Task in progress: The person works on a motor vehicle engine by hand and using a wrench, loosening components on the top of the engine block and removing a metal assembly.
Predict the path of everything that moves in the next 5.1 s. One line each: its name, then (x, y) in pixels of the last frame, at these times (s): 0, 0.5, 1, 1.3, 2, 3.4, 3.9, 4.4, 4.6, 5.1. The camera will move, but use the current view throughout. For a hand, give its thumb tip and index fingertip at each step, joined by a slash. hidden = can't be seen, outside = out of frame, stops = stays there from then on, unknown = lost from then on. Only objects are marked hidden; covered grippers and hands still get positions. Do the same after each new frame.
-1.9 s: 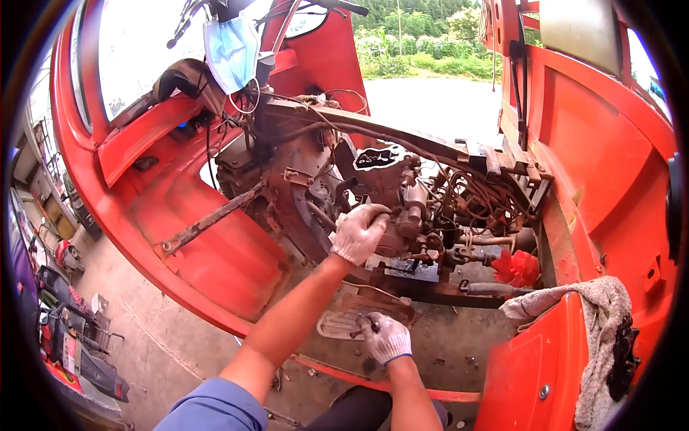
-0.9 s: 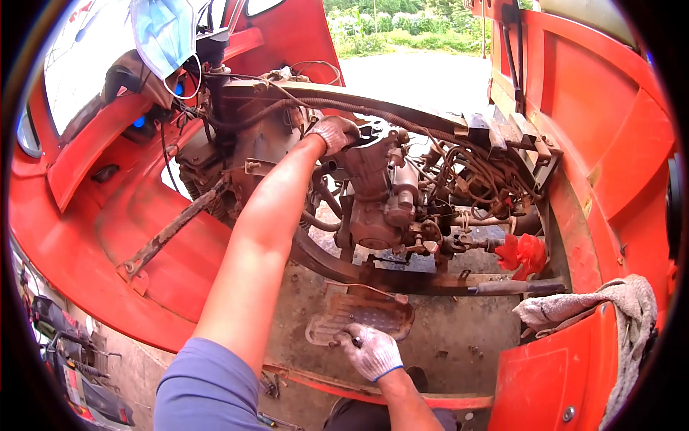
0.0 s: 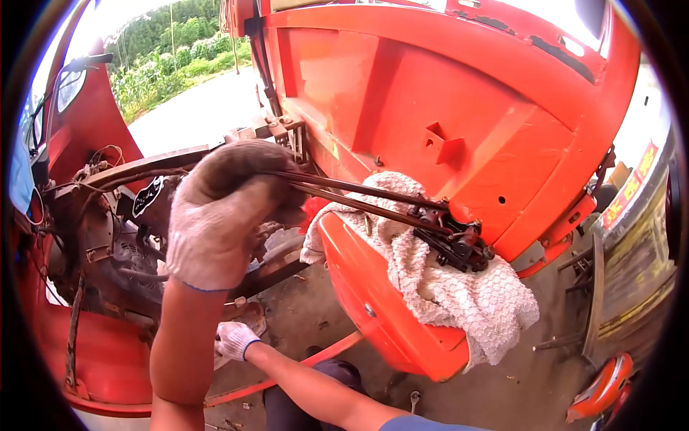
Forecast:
pair of thin metal push rods: (361, 198) (442, 271) (433, 259) stops
left hand: (267, 184)/(277, 161) (383, 247)/(402, 230) (301, 256)/(305, 231) (201, 315)/(193, 300) (152, 232)/(152, 231) (145, 231)/(143, 238) (146, 232)/(142, 240) (146, 231)/(141, 241) (149, 237)/(144, 246) (162, 247)/(160, 246)
right hand: (210, 338)/(213, 334) (209, 333)/(208, 332) (206, 324)/(209, 319) (206, 335)/(205, 327) (229, 301)/(228, 303) (214, 329)/(216, 327) (209, 318)/(209, 318) (211, 307)/(210, 306) (217, 306)/(216, 307) (231, 294)/(228, 298)

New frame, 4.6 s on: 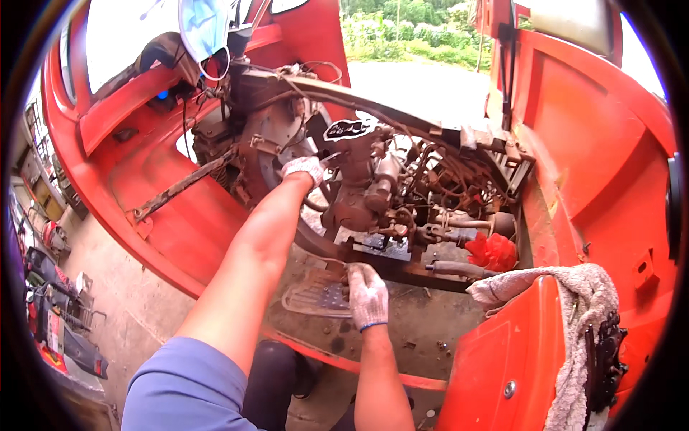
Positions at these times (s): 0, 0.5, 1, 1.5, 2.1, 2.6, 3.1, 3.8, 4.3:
L-shaped metal socket wrench: (324, 161) (336, 162) (337, 162) (355, 157) (367, 178) (315, 189) (380, 290) (386, 273) (337, 153)
left hand: (325, 165)/(313, 170) (332, 182)/(329, 179) (338, 164)/(335, 169) (369, 153)/(377, 160) (350, 158)/(359, 165) (328, 198)/(331, 199) (376, 309)/(378, 297) (377, 285)/(381, 285) (334, 160)/(337, 156)
right hand: (354, 271)/(350, 269) (375, 269)/(368, 269) (348, 287)/(346, 283) (379, 280)/(375, 278) (360, 277)/(359, 276) (372, 279)/(370, 278) (417, 272)/(411, 270) (415, 270)/(409, 269) (391, 272)/(384, 270)

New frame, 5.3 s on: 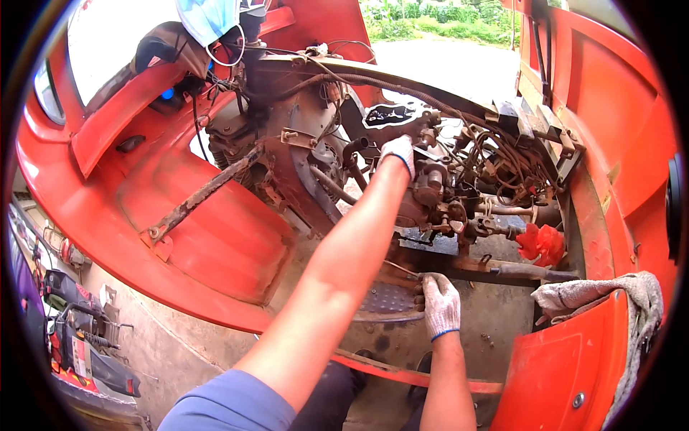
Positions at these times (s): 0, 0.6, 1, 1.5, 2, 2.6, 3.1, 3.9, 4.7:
L-shaped metal socket wrench: (421, 154) (374, 146) (372, 134) (428, 159) (381, 141) (371, 136) (369, 135) (378, 129) hidden
left hand: (407, 138)/(403, 146) (381, 142)/(378, 151) (380, 138)/(369, 141) (407, 140)/(407, 146) (376, 144)/(369, 142) (371, 136)/(370, 140) (362, 143)/(364, 142) (383, 136)/(377, 136) (395, 139)/(383, 139)
right hand: (428, 279)/(422, 278) (426, 280)/(420, 278) (426, 281)/(421, 278) (423, 280)/(420, 277) (418, 284)/(414, 280) stops

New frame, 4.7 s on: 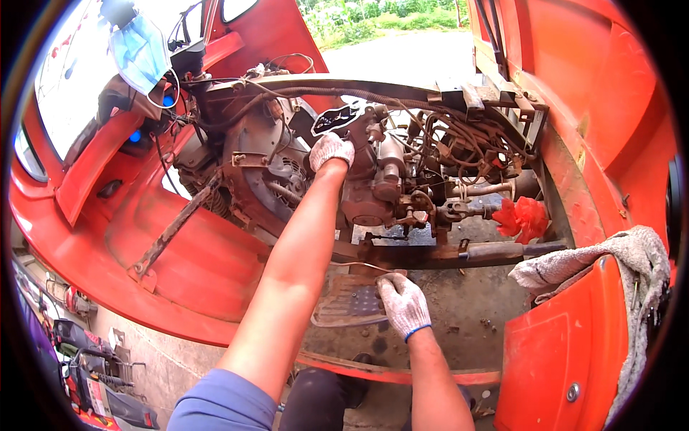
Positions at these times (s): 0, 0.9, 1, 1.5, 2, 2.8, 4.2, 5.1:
L-shaped metal socket wrench: hidden hidden hidden hidden (376, 180) (321, 193) (336, 174) (374, 138)
left hand: (345, 142)/(336, 144) (342, 143)/(333, 143) (346, 141)/(335, 141) (345, 142)/(334, 141) (381, 186)/(376, 192) (270, 242)/(272, 238) (298, 243)/(306, 241) (299, 237)/(308, 235)
right hand: (383, 282)/(381, 282) (379, 283)/(376, 284) (377, 284)/(375, 283) (380, 284)/(378, 283) (398, 273)/(398, 263) (323, 175)/(321, 181) (339, 149)/(337, 156) (370, 133)/(375, 135)

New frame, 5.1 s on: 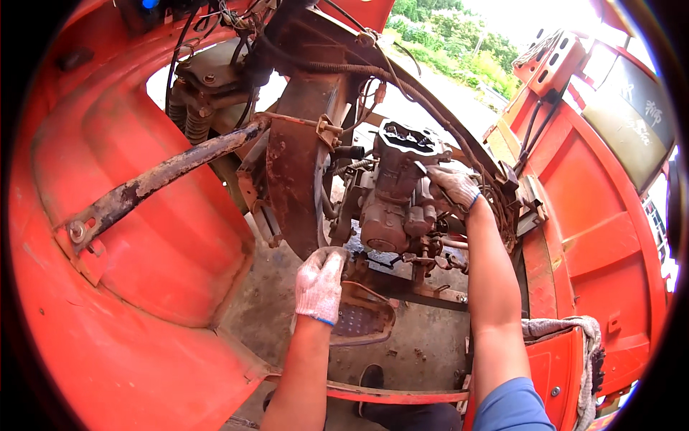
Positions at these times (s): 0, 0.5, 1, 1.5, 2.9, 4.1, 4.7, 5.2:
L-shaped metal socket wrench: (428, 175) (367, 188) (378, 194) (419, 165) (403, 163) (383, 267) (370, 169) (408, 193)
left hand: (335, 249)/(344, 249) (332, 251)/(339, 251) (323, 249)/(332, 248) (331, 249)/(339, 249) (335, 251)/(341, 251) (386, 275)/(383, 267) (370, 170)/(368, 161) (401, 178)/(396, 183)
right hand: (432, 170)/(427, 171) (388, 163)/(379, 165) (391, 163)/(381, 171) (409, 167)/(420, 167) (400, 166)/(412, 168) (416, 321)/(416, 310) (349, 358)/(346, 343) (349, 350)/(343, 336)

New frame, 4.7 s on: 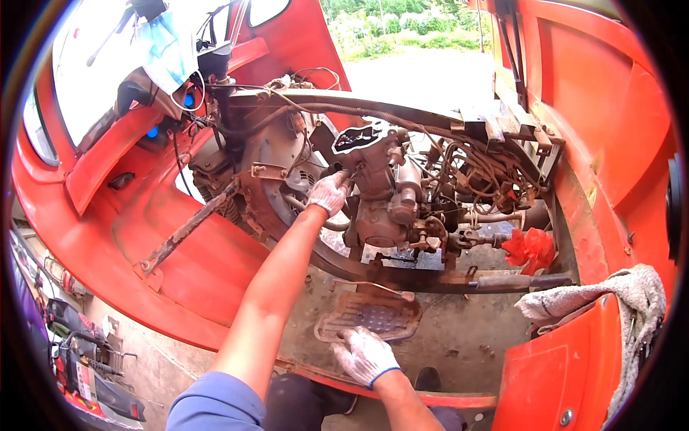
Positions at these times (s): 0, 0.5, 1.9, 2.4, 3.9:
L-shaped metal socket wrench: (350, 178) (398, 185) (377, 193) (385, 193) (401, 188)
left hand: (347, 179)/(348, 172) (383, 174)/(385, 180) (371, 177)/(375, 179) (376, 183)/(376, 178) (382, 163)/(380, 162)
right hand: (336, 347)/(343, 336) (336, 340)/(340, 329) (351, 333)/(356, 327) stops

